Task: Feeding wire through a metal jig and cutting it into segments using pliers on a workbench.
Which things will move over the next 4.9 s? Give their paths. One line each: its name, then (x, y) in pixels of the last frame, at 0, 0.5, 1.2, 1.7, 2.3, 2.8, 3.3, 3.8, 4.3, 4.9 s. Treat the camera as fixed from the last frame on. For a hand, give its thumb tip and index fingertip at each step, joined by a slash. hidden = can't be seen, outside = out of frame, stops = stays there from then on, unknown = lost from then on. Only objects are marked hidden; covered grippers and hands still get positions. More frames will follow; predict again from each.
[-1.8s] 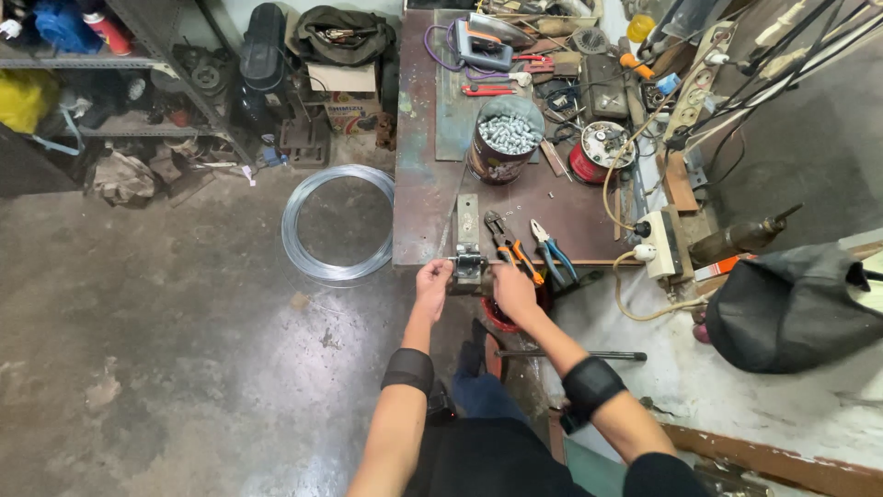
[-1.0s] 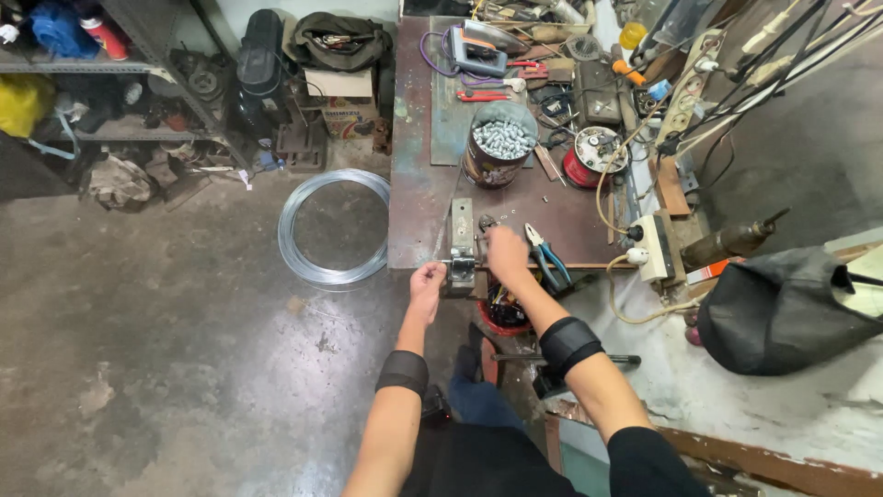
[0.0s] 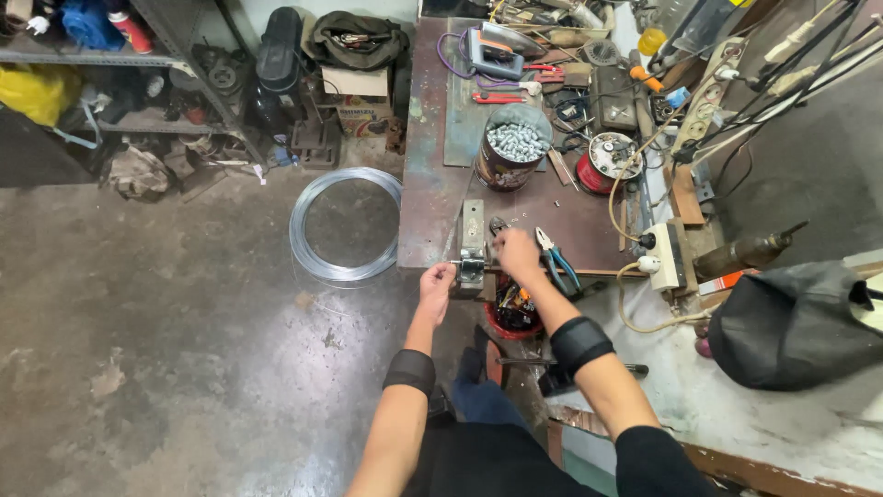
metal jig crank handle: (491, 251) (494, 286) (494, 249) (492, 289) (490, 246) (493, 285) (491, 250) (494, 282) (493, 255) (498, 270)
right hand: (498, 242)/(494, 240) (507, 302)/(505, 293) (499, 239)/(499, 235) (505, 307)/(503, 298) (498, 235)/(496, 232) (507, 302)/(505, 293) (497, 240)/(497, 237) (508, 296)/(509, 289) (499, 244)/(498, 243) (512, 275)/(511, 270)

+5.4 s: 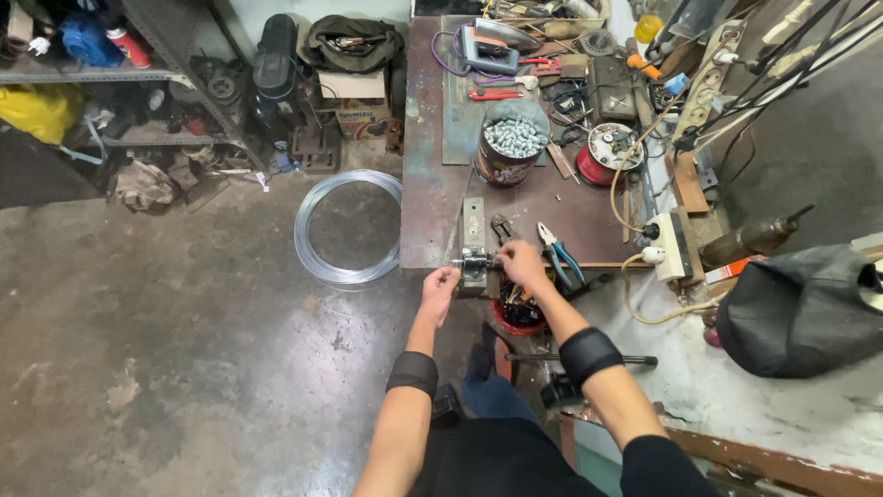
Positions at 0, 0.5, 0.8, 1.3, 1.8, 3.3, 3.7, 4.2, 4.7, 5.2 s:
metal jig crank handle: (494, 260) (501, 277) (498, 235) (496, 286) (497, 238) (493, 285) (498, 287) (496, 241) (494, 284) (494, 241)
right hand: (498, 255)/(500, 252) (511, 285)/(510, 285) (507, 221)/(509, 219) (502, 296)/(504, 294) (507, 224)/(508, 223) (498, 292)/(501, 293) (512, 299)/(513, 290) (508, 228)/(508, 225) (499, 292)/(500, 289) (502, 230)/(506, 226)

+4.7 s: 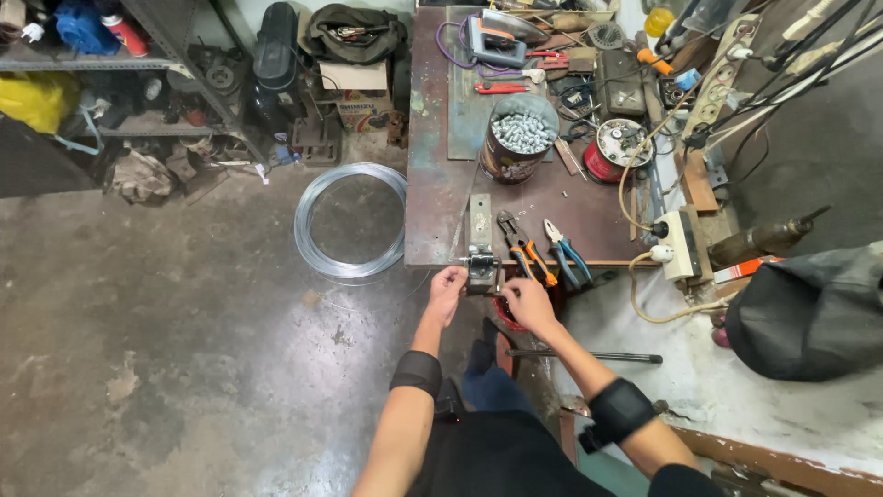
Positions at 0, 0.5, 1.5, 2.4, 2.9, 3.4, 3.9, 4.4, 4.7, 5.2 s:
metal jig crank handle: (499, 283) (500, 239) (499, 249) (498, 249) (506, 279) (498, 256) (504, 263) (498, 273) (502, 274) (496, 248)
right hand: (504, 291)/(505, 288) (509, 229)/(513, 225) (508, 236)/(507, 236) (506, 239)/(506, 237) (520, 289)/(521, 285) (505, 255)/(504, 252) (519, 262)/(515, 254) (505, 283)/(502, 278) (515, 285)/(513, 279) (503, 238)/(500, 236)

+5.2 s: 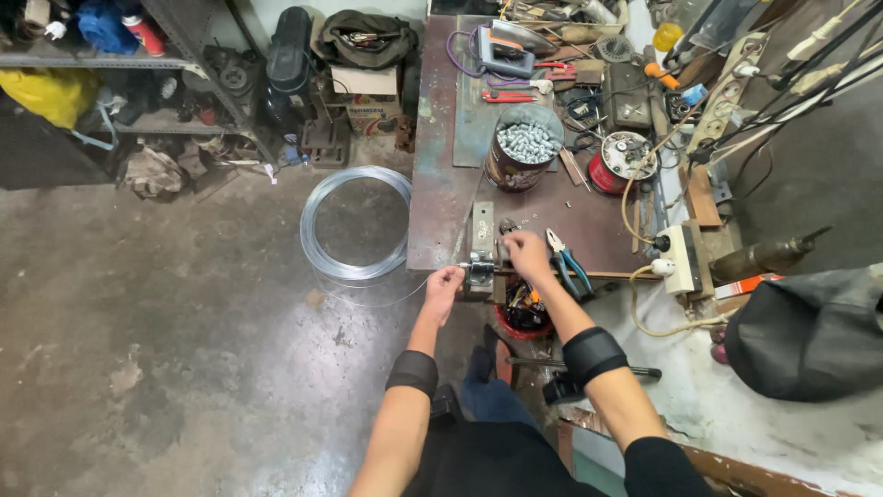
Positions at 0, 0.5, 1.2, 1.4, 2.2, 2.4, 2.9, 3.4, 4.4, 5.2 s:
orange-handled cutting pliers: (508, 228) (508, 228) (508, 228) (508, 228) (508, 228) (508, 228) (508, 228) (508, 228) (508, 228) (552, 248)
length of steel wire with coiled end: (459, 266) (461, 266) (466, 266) (464, 271) (463, 274) (463, 270) (465, 264) (455, 263) (490, 231) (489, 226)
metal jig crank handle: (499, 251) (499, 292) (507, 246) (508, 277) (505, 277) (504, 266) (505, 259) (504, 243) (500, 285) (495, 289)
left hand: (462, 270)/(464, 272) (464, 269)/(464, 272) (466, 268)/(469, 260) (462, 269)/(470, 265) (462, 261)/(466, 269) (463, 262)/(469, 266) (464, 261)/(470, 262) (453, 259)/(449, 260) (493, 236)/(492, 229) (491, 232)/(490, 227)
right hand: (507, 242)/(504, 240) (506, 303)/(505, 298) (513, 258)/(501, 251) (540, 260)/(503, 266) (515, 266)/(501, 272) (512, 260)/(505, 261) (540, 236)/(502, 244) (558, 229)/(525, 236) (528, 256)/(509, 259) (527, 282)/(537, 265)

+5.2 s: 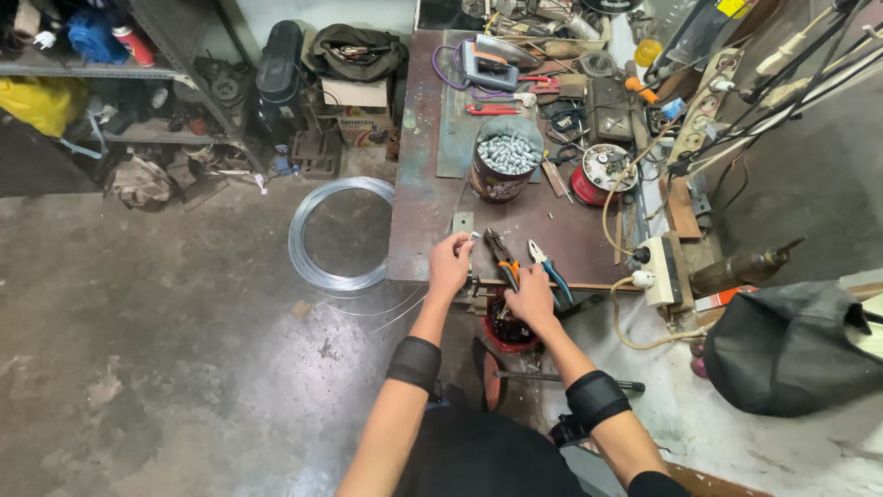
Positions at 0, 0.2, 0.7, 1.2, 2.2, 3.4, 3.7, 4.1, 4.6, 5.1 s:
orange-handled cutting pliers: (504, 258) (506, 262) (502, 278) (497, 276) (491, 281) (517, 275) (520, 270) (518, 272) (515, 278) (528, 263)
length of steel wire with coiled end: (469, 237) (469, 238) (471, 240) (470, 242) (471, 244) (424, 229) (428, 229) (469, 242) (476, 256) (478, 247)
left hand: (471, 243)/(471, 238) (470, 243)/(470, 237) (471, 246)/(471, 238) (470, 247)/(470, 240) (472, 248)/(472, 243) (454, 226)/(459, 223) (459, 218)/(459, 214) (476, 242)/(485, 235) (482, 263)/(489, 255) (484, 254)/(481, 245)
right hand: (509, 293)/(518, 276) (523, 283)/(526, 280) (531, 306)/(523, 296) (526, 295)/(516, 288) (488, 313)/(485, 306) (512, 305)/(520, 294) (517, 301)/(528, 287) (520, 296)/(530, 285) (525, 305)/(526, 290) (531, 294)/(538, 278)

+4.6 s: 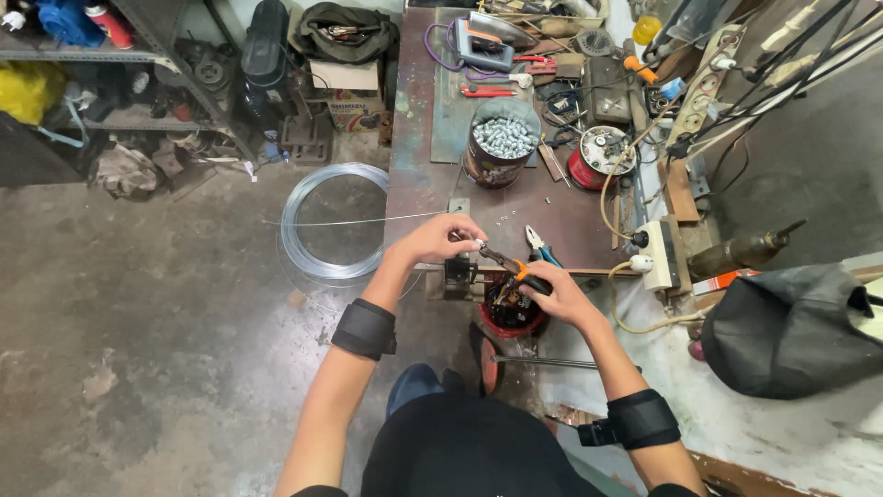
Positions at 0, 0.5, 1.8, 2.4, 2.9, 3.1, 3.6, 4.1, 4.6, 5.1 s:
orange-handled cutting pliers: (512, 266) (525, 250) (506, 262) (505, 262) (502, 261) (502, 262) (506, 259) (507, 257) (516, 261) (512, 263)
left hand: (478, 248)/(484, 241) (479, 240)/(476, 230) (470, 243)/(471, 237) (469, 240)/(467, 230) (469, 240)/(464, 229) (468, 239)/(461, 226) (465, 238)/(458, 223) (468, 237)/(461, 224) (477, 240)/(480, 231) (476, 241)/(479, 233)
right hand: (522, 290)/(522, 276) (527, 280)/(534, 264) (507, 296)/(512, 278) (509, 290)/(515, 271) (505, 293)/(510, 273) (506, 292)/(512, 272) (516, 289)/(519, 267) (530, 287)/(528, 264) (537, 287)/(538, 256) (528, 285)/(530, 262)

